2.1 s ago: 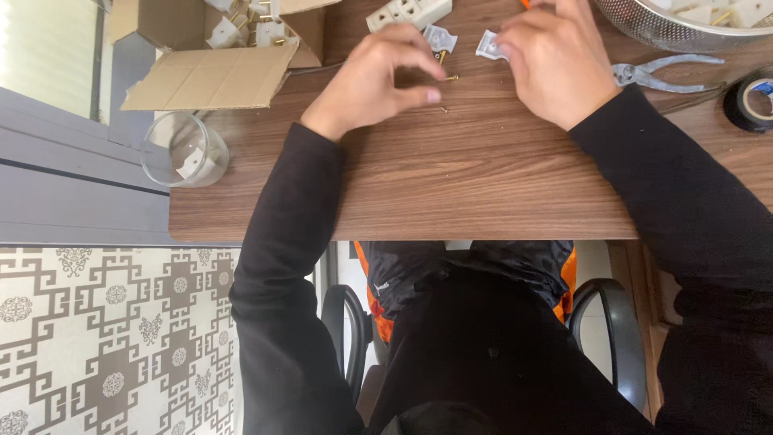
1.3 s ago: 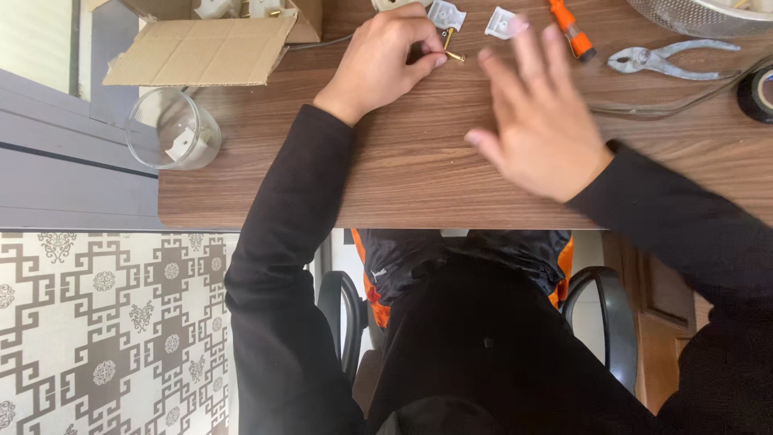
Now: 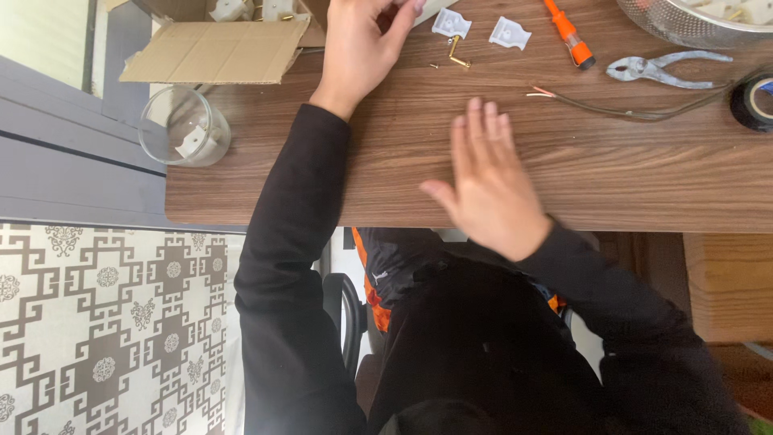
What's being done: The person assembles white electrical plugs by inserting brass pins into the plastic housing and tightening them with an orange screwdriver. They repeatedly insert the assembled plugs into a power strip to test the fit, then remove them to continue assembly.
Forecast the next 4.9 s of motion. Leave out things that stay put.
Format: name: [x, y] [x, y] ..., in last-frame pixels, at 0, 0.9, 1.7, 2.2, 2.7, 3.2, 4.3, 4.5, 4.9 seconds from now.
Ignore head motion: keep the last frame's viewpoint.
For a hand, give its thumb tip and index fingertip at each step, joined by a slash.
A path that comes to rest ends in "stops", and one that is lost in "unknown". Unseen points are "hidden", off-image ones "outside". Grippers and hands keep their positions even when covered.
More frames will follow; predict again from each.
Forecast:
white plug housing half: [510, 34] [510, 34] [510, 34] [505, 40] [458, 114] [457, 113] [466, 101] [467, 98] [470, 95]
brass plug pin: [460, 62] [460, 62] [460, 62] [460, 62] [460, 62] [465, 62] [458, 85] stops
left hand: outside/[402, 24] [428, 6]/[424, 15] outside/[405, 12] outside outside/[423, 9] [436, 29]/[437, 28] [449, 87]/[453, 83] stops
right hand: [419, 184]/[457, 117] [448, 184]/[460, 116] [519, 134]/[518, 127] [510, 53]/[518, 39] [460, 104]/[476, 97] [474, 59]/[480, 61] [475, 115]/[475, 91] [478, 111]/[475, 89] [482, 103]/[465, 85]

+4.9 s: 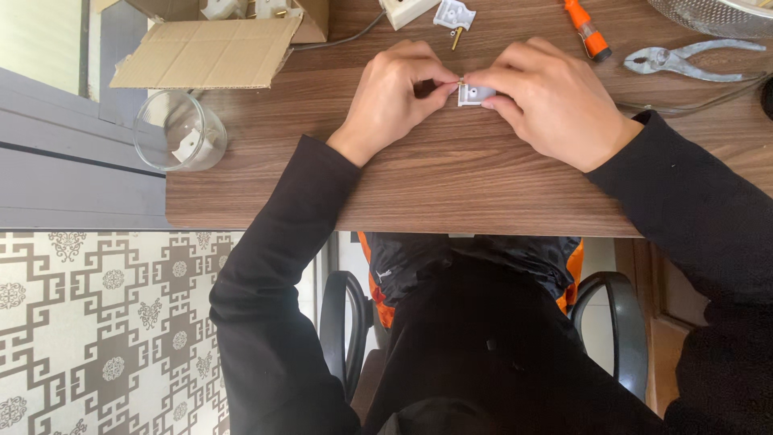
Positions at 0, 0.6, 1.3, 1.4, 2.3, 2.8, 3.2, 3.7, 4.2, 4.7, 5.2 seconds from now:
brass plug pin: [457, 39] [457, 39] [457, 39] [457, 39] [458, 36] [461, 86] [459, 96] stops
left hand: [452, 85]/[455, 85] [456, 83]/[460, 79] [452, 84]/[453, 63] [442, 56]/[444, 42] [447, 42]/[439, 48] [460, 89]/[454, 86] [454, 98]/[452, 97] [447, 96]/[448, 98] [452, 94]/[456, 95] [453, 95]/[454, 94] [451, 81]/[447, 71]
right hand: [487, 101]/[470, 83] [488, 97]/[466, 83] [506, 96]/[470, 79] [504, 96]/[471, 79] [495, 70]/[486, 54] [476, 81]/[478, 85] [468, 96]/[473, 92] [471, 97]/[470, 90] [473, 90]/[481, 100] [475, 93]/[472, 94] [478, 85]/[484, 84]

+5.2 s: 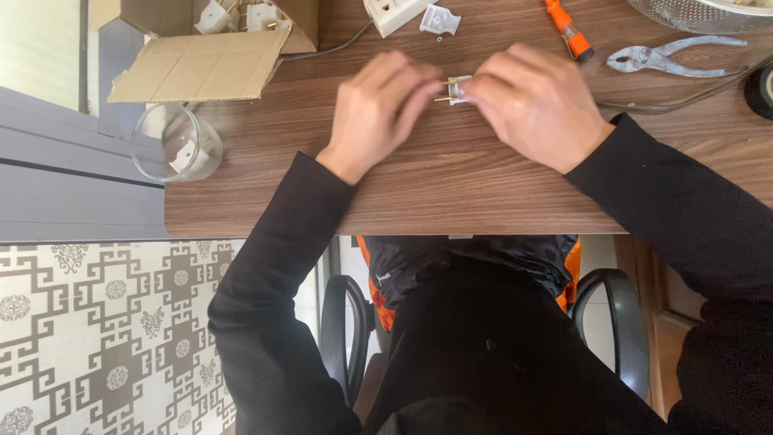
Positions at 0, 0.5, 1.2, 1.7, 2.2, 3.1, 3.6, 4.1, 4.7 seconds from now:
white plug housing half: [460, 91] [468, 90] [463, 96] [468, 94] [466, 93] [457, 87] [464, 85] [440, 99] [436, 98]
white plug housing half: [440, 21] [446, 22] [464, 74] [468, 87] [466, 87] [456, 82] [464, 80] [440, 95] [434, 94]
brass plug pin: [443, 98] [443, 98] [443, 98] [443, 100] [442, 98] [445, 94] [439, 93] [414, 107] [410, 110]
left hand: [438, 86]/[434, 76] [434, 24]/[434, 24] [457, 55]/[464, 20] [448, 120]/[458, 35] [454, 105]/[463, 40] [451, 106]/[457, 59] [451, 98]/[454, 59] [429, 107]/[430, 99] [426, 110]/[425, 100]
right hand: [465, 89]/[471, 88] [519, 23]/[516, 28] [467, 78]/[468, 63] [464, 100]/[460, 80] [461, 99]/[455, 83] [464, 88]/[462, 87] [468, 105]/[467, 76] [476, 57]/[479, 54] [441, 36]/[447, 43]

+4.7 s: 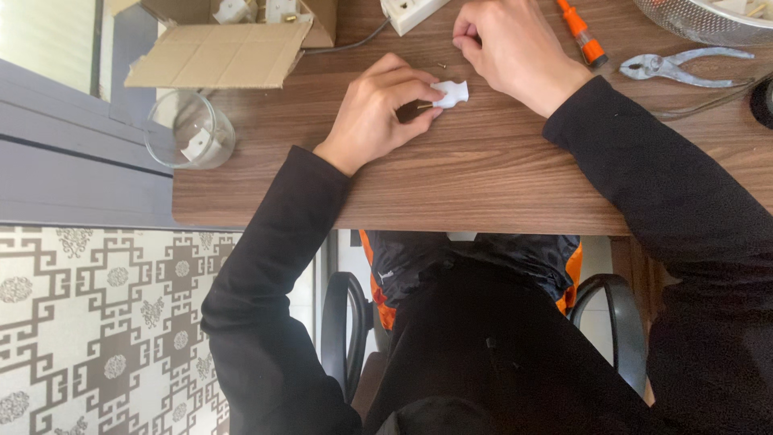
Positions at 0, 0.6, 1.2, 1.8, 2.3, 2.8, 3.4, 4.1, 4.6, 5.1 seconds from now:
white plug housing half: [451, 97] [448, 98] [447, 97] [448, 96] [454, 95] [427, 50] [457, 11] [458, 16] [406, 6] [406, 6]
white plug housing half: [451, 92] [448, 93] [448, 92] [447, 91] [455, 91] [428, 46] [461, 8] [462, 14] [406, 3] [406, 4]
brass plug pin: hidden hidden hidden hidden hidden hidden [434, 38] [437, 44] [392, 25] [393, 26]
brass plug pin: [425, 106] [428, 105] [428, 105] [428, 105] [427, 107] [434, 81] [444, 43] [449, 49] [408, 26] [410, 26]
orange screwdriver: [582, 35] [582, 35] [582, 35] [582, 35] [582, 35] [582, 35] [582, 35] [582, 35] [555, 7] [514, 12]
small screw: [442, 64] [442, 64] [442, 64] [442, 64] [442, 64] [440, 62] [466, 18] hidden hidden hidden
left hand: [441, 108]/[441, 97] [443, 107]/[445, 99] [445, 107]/[445, 93] [442, 108]/[443, 95] [452, 104]/[446, 94] [422, 65]/[417, 62] [445, 11]/[448, 28] [446, 15]/[453, 32] outside/[403, 6] [387, 2]/[405, 2]
right hand: [458, 37]/[463, 43] [458, 89]/[457, 90] [460, 94]/[459, 96] [458, 99]/[462, 95] [469, 70]/[469, 68] [445, 61]/[451, 59] [470, 16]/[473, 21] [461, 20]/[480, 17] [573, 55]/[574, 36] [518, 20]/[518, 4]

